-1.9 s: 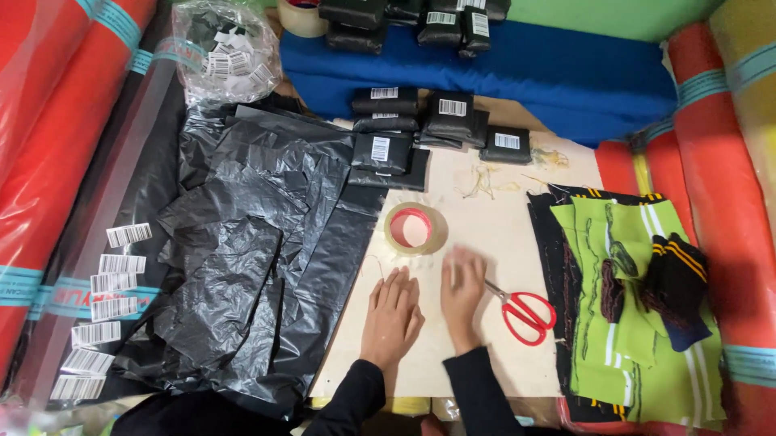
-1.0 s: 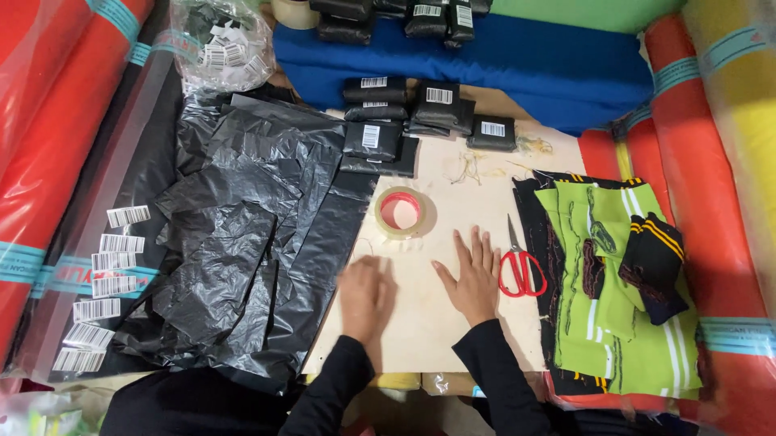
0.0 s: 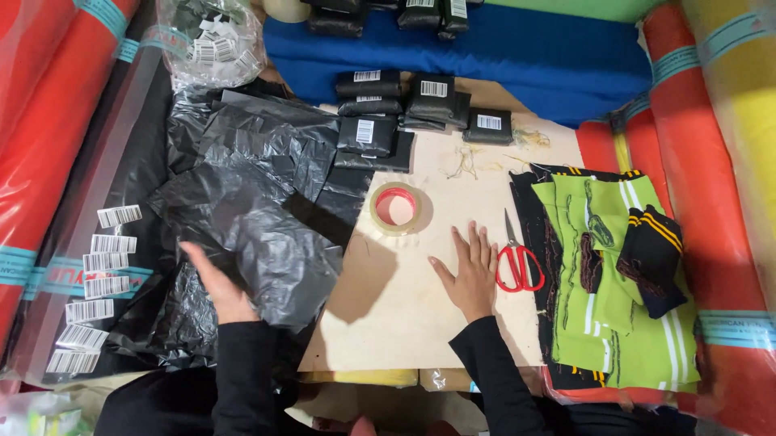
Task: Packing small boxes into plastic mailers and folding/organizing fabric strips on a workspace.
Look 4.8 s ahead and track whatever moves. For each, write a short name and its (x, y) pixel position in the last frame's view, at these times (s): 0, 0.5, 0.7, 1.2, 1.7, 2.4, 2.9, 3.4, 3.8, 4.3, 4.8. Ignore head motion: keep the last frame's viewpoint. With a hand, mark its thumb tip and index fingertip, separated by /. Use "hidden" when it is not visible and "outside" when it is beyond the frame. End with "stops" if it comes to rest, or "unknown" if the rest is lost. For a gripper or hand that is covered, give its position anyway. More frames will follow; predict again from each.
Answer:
small black plastic sheet: (257, 248) (356, 279) (385, 291) (399, 272) (401, 270) (411, 270) (414, 263) stops
navy fabric strip with white stripe: (662, 300) (662, 300) (662, 300) (662, 300) (653, 303) (494, 284) (420, 294) (460, 282) (457, 285) (453, 274) (423, 284)
left hand: (180, 234)/(216, 217) (375, 338)/(380, 267) (447, 327)/(425, 276) (442, 307)/(436, 276) (438, 304)/(435, 276) (415, 288)/(418, 269) (398, 285)/(407, 263) (411, 291)/(417, 289) (423, 290)/(421, 297) (371, 279)/(374, 294) (325, 280)/(326, 302)
right hand: (429, 260)/(454, 230) (428, 259)/(453, 229) (467, 250)/(466, 237) (515, 265)/(521, 260) (644, 310)/(664, 303) (509, 278)/(518, 266) (431, 287)/(428, 289) (484, 275)/(463, 273) (475, 282)/(458, 269) (544, 274)/(536, 275) (502, 274)/(511, 276)

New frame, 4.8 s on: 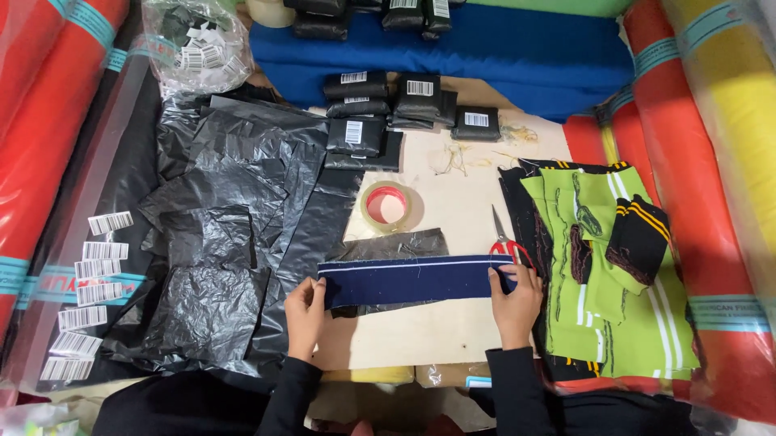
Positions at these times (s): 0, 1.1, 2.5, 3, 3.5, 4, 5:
navy fabric strip with white stripe: (416, 281) (439, 281) (439, 281) hidden hidden hidden hidden
black fabric strip with yellow stripes: (638, 240) (641, 232) (505, 278) (437, 279) (436, 276) (343, 273) (343, 273)
green fabric strip with white stripes: (592, 220) (592, 220) (592, 220) (592, 220) (605, 228) (468, 287) (458, 300)
left hand: (318, 280)/(319, 303) (319, 287)/(319, 304) (432, 303)/(423, 293) (346, 284)/(321, 255) (345, 279)/(333, 261) (443, 289)/(425, 256) (442, 294)/(430, 261)
right hand: (494, 269)/(503, 271) (617, 240)/(638, 245) (598, 268)/(617, 251) (541, 270)/(537, 270) (619, 233)/(622, 211) (481, 269)/(480, 263) (464, 296)/(470, 280)

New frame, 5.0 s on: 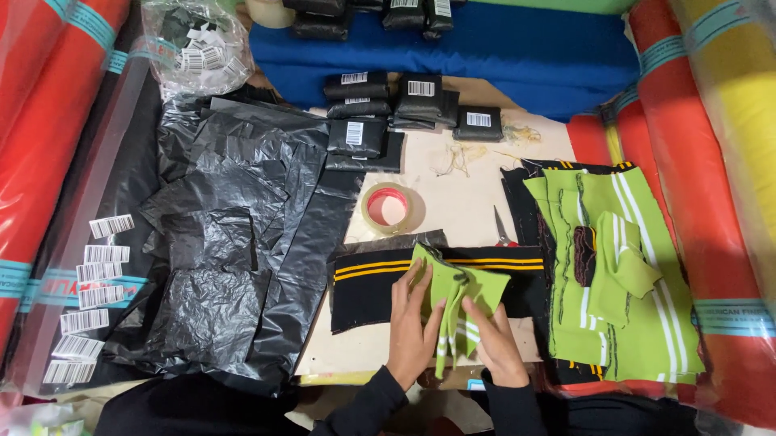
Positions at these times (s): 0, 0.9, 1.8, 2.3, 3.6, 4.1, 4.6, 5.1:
green fabric strip with white stripes: (458, 305) (450, 298) (442, 288) (421, 262) stops
green fabric strip with white stripes: (623, 266) (623, 266) (629, 265) (522, 284) (442, 311) (431, 306) (437, 289) (437, 286)
black fabric strip with yellow stripes: (584, 256) (584, 256) (584, 256) (584, 256) (584, 256) (584, 256) (584, 256) (609, 249)
left hand: (442, 299)/(431, 266) (374, 297)/(385, 280) (335, 291)/(330, 288) (461, 330)/(435, 264) (360, 291)/(359, 311) (341, 285)/(338, 266) (342, 265)/(333, 266) (346, 277)/(345, 265)
right hand: (465, 301)/(471, 284) (513, 262)/(534, 274) (645, 271)/(661, 272) (542, 285)/(548, 249) (549, 270)/(537, 273) (511, 306)/(533, 243) (531, 284)/(520, 278) (600, 280)/(602, 255)

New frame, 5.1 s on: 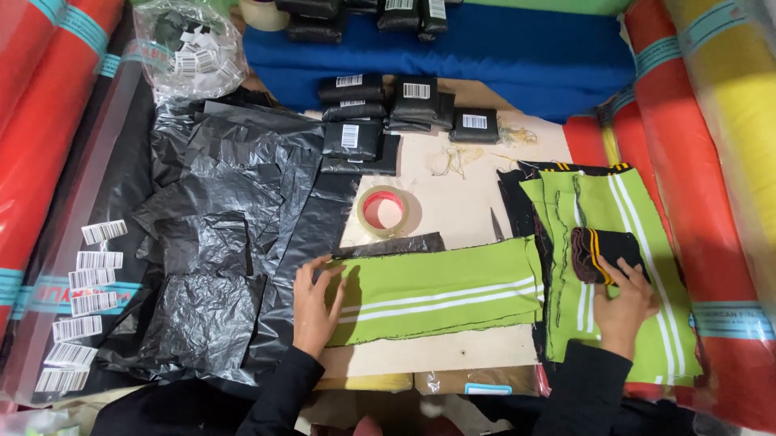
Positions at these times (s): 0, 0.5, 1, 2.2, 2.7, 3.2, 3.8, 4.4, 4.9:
green fabric strip with white stripes: (443, 325) (443, 325) (443, 325) (443, 325) (443, 325) (379, 316) (400, 263) (544, 327) (570, 270)
green fabric strip with white stripes: (434, 291) (408, 295) (408, 295) (408, 295) (408, 295) (379, 309) (394, 267) (548, 327) (577, 273)
black fabric strip with yellow stripes: (607, 257) (475, 299) (420, 308) (420, 290) (424, 299) (439, 296) (431, 274) (572, 248) (606, 252)
left hand: (343, 281)/(342, 270) (443, 338)/(428, 275) (378, 282)/(415, 282) (308, 288)/(310, 294) (338, 311)/(318, 301) (344, 341)/(358, 321) (354, 289)/(353, 268) (448, 206)/(445, 161) (432, 257)/(441, 247)
right hand: (598, 283)/(600, 258) (477, 287)/(483, 288) (455, 292)/(460, 287) (517, 267)/(521, 264) (524, 278)/(532, 275) (437, 296)/(432, 254) (454, 291)/(445, 272) (623, 256)/(629, 263) (633, 253)/(627, 255)

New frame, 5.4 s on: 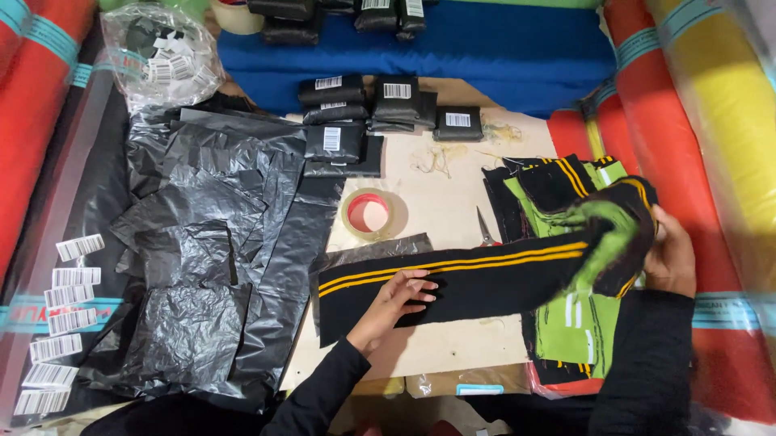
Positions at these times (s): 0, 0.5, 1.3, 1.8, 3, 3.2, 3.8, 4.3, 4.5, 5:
black fabric strip with yellow stripes: (449, 285) (439, 286) (430, 305) (402, 304) (387, 305) (378, 307) (383, 302) (379, 320) (380, 315) (346, 310)
green fabric strip with white stripes: (600, 236) (556, 246) (559, 259) (549, 262) (539, 250) stops
green fabric strip with white stripes: (612, 233) (561, 248) (568, 264) (558, 264) (551, 257) stops
black fabric strip with yellow stripes: (612, 224) (598, 236) (608, 260) (596, 252) (596, 265) stops
left hand: (417, 282)/(428, 278) (433, 332)/(439, 295) (391, 342)/(398, 304) (366, 343)/(368, 307) (282, 306)/(254, 286) (281, 307)/(275, 310) (260, 300)/(255, 304) (278, 297)/(278, 314) (246, 300)/(248, 313) (160, 307)/(167, 319)
right hand: (653, 210)/(640, 206) (617, 212)/(622, 208) (646, 261)/(640, 268) (629, 271)/(643, 290) (466, 259)/(471, 244) (454, 281)/(459, 272) (498, 293)/(493, 277) (485, 294)/(495, 252) (530, 303)/(537, 255) (551, 290)/(565, 245)

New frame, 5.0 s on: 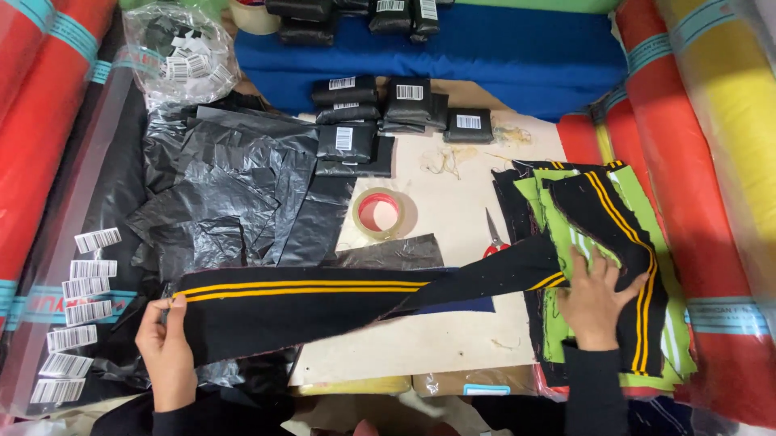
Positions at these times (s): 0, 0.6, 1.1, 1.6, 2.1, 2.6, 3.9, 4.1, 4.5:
black fabric strip with yellow stripes: (364, 303) (370, 301) (328, 310) (354, 304) (450, 299) (448, 304) (460, 296) (470, 307) (626, 256)
left hand: (177, 298)/(183, 310) (191, 297)/(194, 305) (126, 309)/(128, 325) (209, 299)/(213, 305) (382, 293)/(372, 309) (409, 307)/(423, 302) (465, 336)/(469, 316) (457, 346)/(465, 347) (392, 318)/(404, 310)
right hand: (560, 292)/(575, 248) (543, 234)/(539, 235) (463, 361)/(462, 334) (460, 259)/(465, 236) (615, 289)/(651, 268) (494, 296)/(497, 293) (445, 303)/(452, 268) (475, 295)/(487, 262) (665, 277)/(700, 261)

